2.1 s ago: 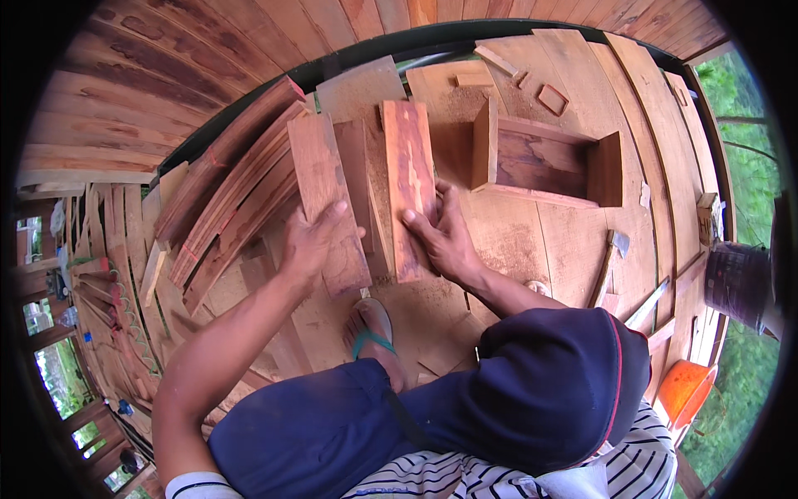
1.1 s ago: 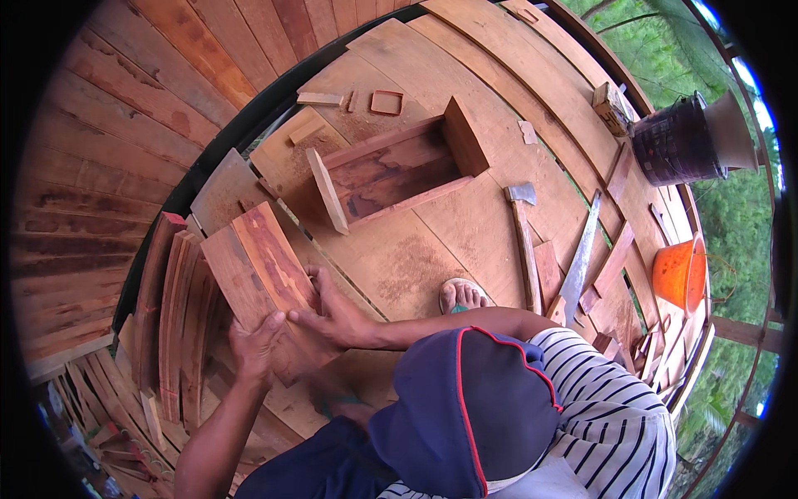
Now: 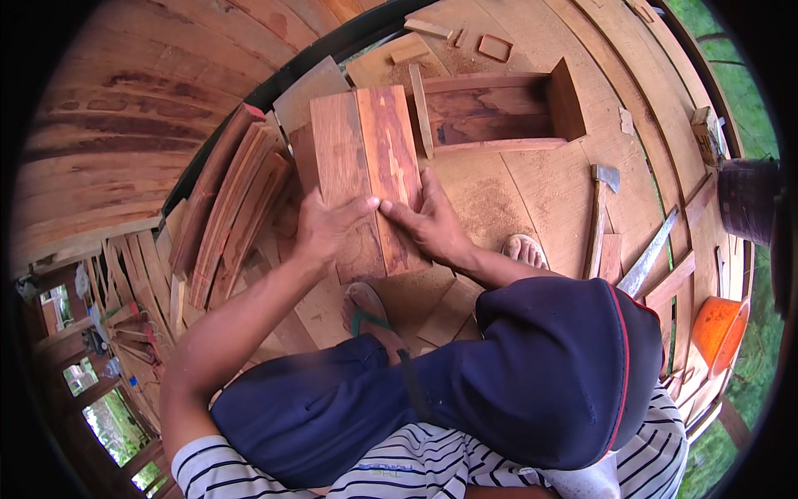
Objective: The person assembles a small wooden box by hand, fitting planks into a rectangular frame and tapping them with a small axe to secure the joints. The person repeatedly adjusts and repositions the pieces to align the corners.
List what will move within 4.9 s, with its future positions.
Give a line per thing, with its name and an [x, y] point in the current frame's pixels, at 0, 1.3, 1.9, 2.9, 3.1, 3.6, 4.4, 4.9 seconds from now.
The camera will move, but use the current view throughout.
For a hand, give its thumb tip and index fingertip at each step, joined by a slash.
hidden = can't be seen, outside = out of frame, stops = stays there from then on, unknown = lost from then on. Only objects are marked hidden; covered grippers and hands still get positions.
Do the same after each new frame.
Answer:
plain reddish-brown plank: [345, 185] [344, 175] [514, 30] [488, 50] [492, 49] [489, 52] stops
orange plank with dark streaks: [393, 177] [398, 171] [477, 227] [479, 225] [471, 232] [471, 248] stops
left hand: [375, 200]/[360, 178] [373, 196]/[356, 171] [496, 42]/[501, 27] [470, 57]/[478, 42] [471, 57]/[478, 44] [470, 60]/[480, 43] [470, 61]/[485, 45] [471, 69]/[482, 52]
right hand: [383, 203]/[396, 172] [389, 207]/[401, 172] [476, 260]/[490, 241] [477, 257]/[488, 240] [471, 263]/[483, 238] [527, 151]/[545, 125] [555, 81]/[545, 65] [549, 78]/[544, 67]

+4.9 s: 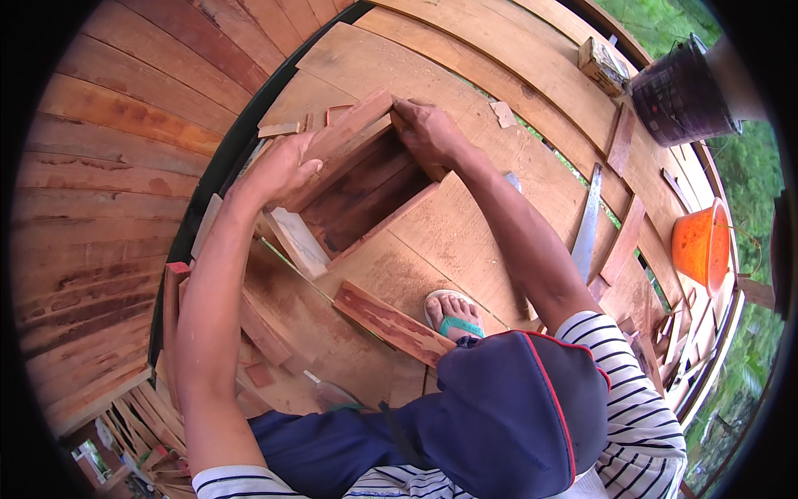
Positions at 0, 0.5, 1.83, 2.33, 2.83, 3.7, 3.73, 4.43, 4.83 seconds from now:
plain reddish-brown plank: [334, 140] [351, 161] [387, 141] [385, 166] [377, 171] [384, 175] [383, 174] [373, 163] [373, 165]
open wooden box frame: [358, 193] [388, 198] [318, 212] stops
left hand: [320, 165]/[327, 138] [359, 192]/[338, 160] [357, 200]/[321, 174] [349, 147]/[327, 116] [339, 146]/[336, 129] [328, 152]/[345, 151] [327, 150]/[347, 146] [332, 113]/[345, 118] [334, 112]/[345, 115]
right hand: [404, 123]/[396, 112] [389, 109]/[376, 100] [396, 142]/[400, 116] [395, 175]/[394, 146] [392, 179]/[388, 150] [398, 181]/[396, 153] stops

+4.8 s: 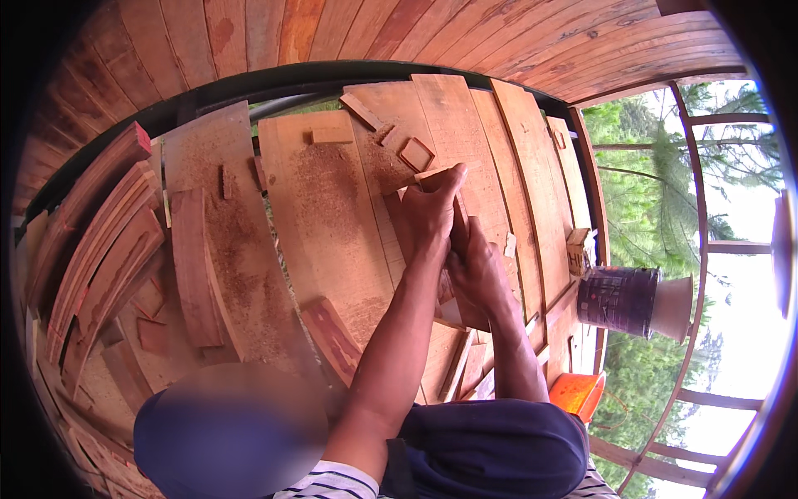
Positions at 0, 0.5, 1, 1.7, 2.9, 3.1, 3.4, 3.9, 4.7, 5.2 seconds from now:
plain reddish-brown plank: [459, 233] [459, 238] [460, 261] [376, 201] [416, 220] [417, 222] [408, 217] [406, 226] stops
small axe with wooden handle: [459, 359] [459, 359] [459, 359] [456, 331] [496, 254] [488, 264] [483, 262] [415, 219] [385, 210] [380, 220]
left hand: [461, 166]/[454, 171] [459, 173]/[456, 183] [454, 159]/[443, 160] [296, 157]/[300, 167] [395, 216]/[389, 197] [397, 218]/[391, 198] [396, 218]/[390, 200] [281, 130]/[299, 123] [272, 161]/[307, 140] [275, 167]/[307, 147]
right hand: [452, 252]/[462, 232] [451, 255]/[458, 235] [486, 299]/[518, 265] [447, 341]/[467, 325] [488, 280]/[509, 244] [481, 285]/[501, 250] [477, 285]/[496, 251] [437, 262]/[455, 203] [385, 252]/[388, 187] [385, 261]/[386, 200]

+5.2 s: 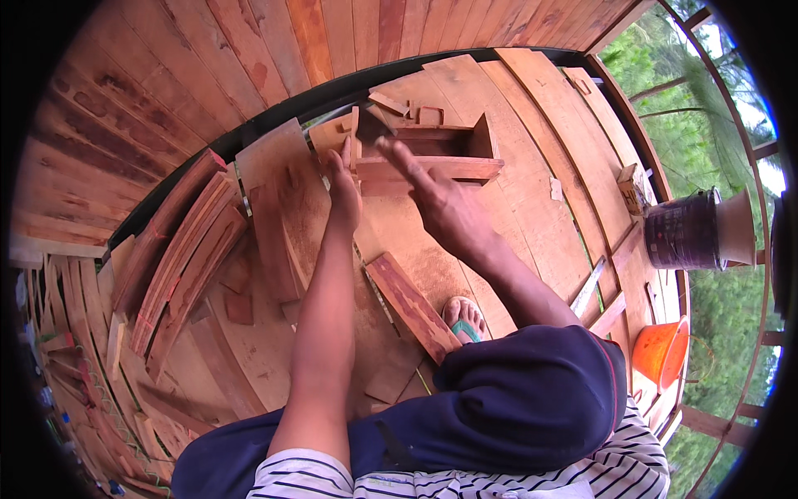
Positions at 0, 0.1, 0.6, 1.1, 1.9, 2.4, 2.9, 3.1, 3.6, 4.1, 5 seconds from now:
small axe with wooden handle: [405, 165] [406, 175] [548, 164] [516, 188] [506, 168] [424, 176] [427, 165] [533, 169] [518, 196] [510, 177] [449, 161]
left hand: [323, 150]/[349, 137] [318, 148]/[342, 136] [424, 181]/[419, 162] [420, 178]/[416, 162] [421, 182]/[415, 157] [456, 168]/[449, 163] [447, 173]/[441, 168] [440, 175]/[437, 171] [429, 182]/[427, 171] [443, 178]/[436, 163] [443, 171]/[438, 174]
right hand: [417, 197]/[401, 144] [418, 202]/[403, 152] [533, 186]/[544, 141] [515, 210]/[523, 167] [505, 195]/[512, 149] [442, 188]/[412, 148] [448, 195]/[429, 147] [526, 192]/[534, 142] [518, 217]/[523, 178] [508, 198]/[509, 151] [465, 187]/[450, 141]

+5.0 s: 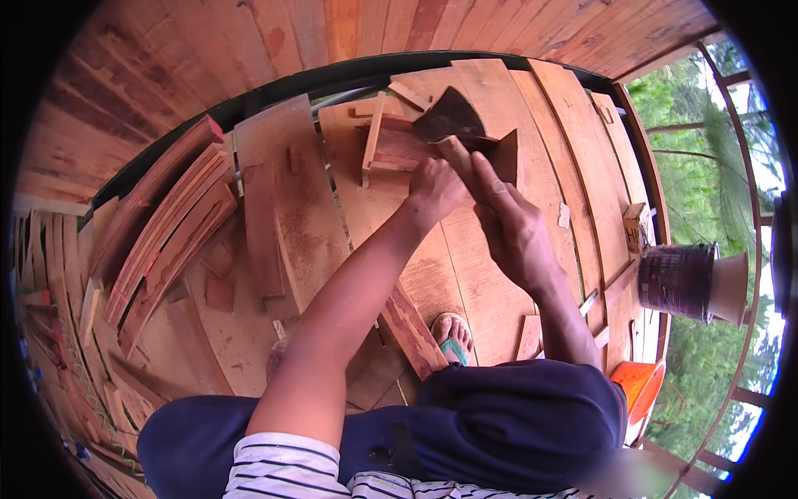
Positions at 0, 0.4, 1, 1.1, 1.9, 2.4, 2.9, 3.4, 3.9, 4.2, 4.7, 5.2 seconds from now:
plain reddish-brown plank: [436, 178] [443, 183] [445, 189] [456, 196] [463, 173] [474, 169] [469, 168] [469, 166] [464, 172] [467, 174] [469, 180] [473, 178]
open wooden box frame: [439, 152] [439, 152] [443, 162] [450, 171] [477, 175] [492, 174] [482, 175] [482, 171] [477, 175] [484, 174] stops
small axe with wooden handle: [471, 177] [538, 216] [538, 236] [535, 261] [503, 290] [490, 283] [516, 269] [540, 256] [539, 248] [522, 256] [548, 164] [554, 156]
left hand: [454, 179]/[448, 181] [432, 189]/[430, 178] [453, 197]/[442, 184] [466, 197]/[451, 188] [461, 206]/[454, 194] [471, 202]/[467, 190] [481, 180]/[472, 172] [480, 173]/[479, 171] [476, 171]/[475, 164] [476, 174]/[475, 171] [481, 176]/[477, 171] [485, 176]/[480, 175]
right hand: [482, 208]/[477, 156] [536, 242]/[546, 203] [528, 256]/[554, 223] [521, 276]/[548, 247] [494, 292]/[509, 272] [486, 295]/[501, 269] [509, 293]/[528, 259] [541, 267]/[540, 236] [532, 266]/[543, 239] [515, 269]/[531, 241] [548, 155]/[533, 132] [559, 150]/[549, 123]

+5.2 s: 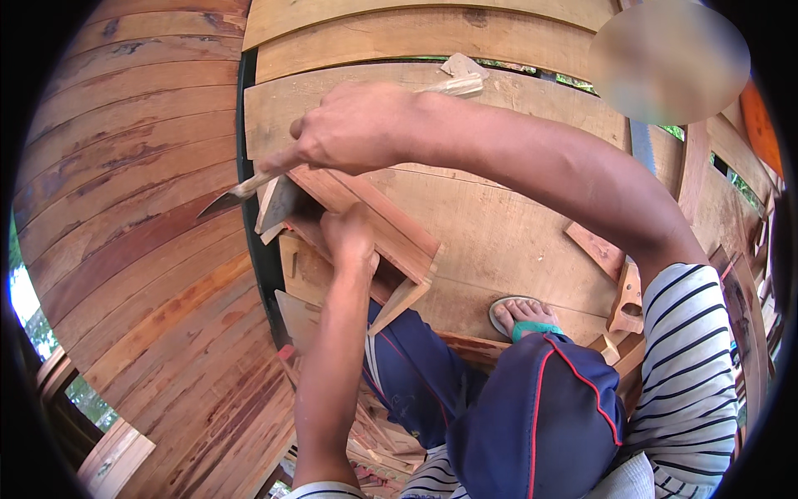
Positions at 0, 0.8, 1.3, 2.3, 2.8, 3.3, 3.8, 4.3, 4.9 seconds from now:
plain reddish-brown plank: [362, 220] [364, 218] [424, 202] [411, 213] [405, 214] [403, 212] [403, 210] [403, 212] [401, 217]
open wooden box frame: [349, 237] [353, 233] [386, 215] [385, 215] [381, 218] stops
small axe with wooden handle: [324, 150] [341, 138] [515, 209] [458, 181] [442, 190] [467, 193] [449, 194] [441, 192] [536, 270]
left hand: [363, 203]/[366, 197] [368, 201]/[366, 192] [425, 198]/[423, 182] [399, 180]/[399, 157] [393, 182]/[392, 161] [391, 181]/[391, 162] [390, 176]/[390, 155] [390, 178]/[390, 156] [426, 235]/[420, 218]
right hand: [308, 155]/[271, 167] [339, 156]/[307, 139] [499, 219]/[505, 181] [446, 188]/[448, 146] [439, 193]/[437, 151] [458, 197]/[464, 154] [438, 198]/[437, 154] [430, 196]/[428, 154] [532, 287]/[535, 246]

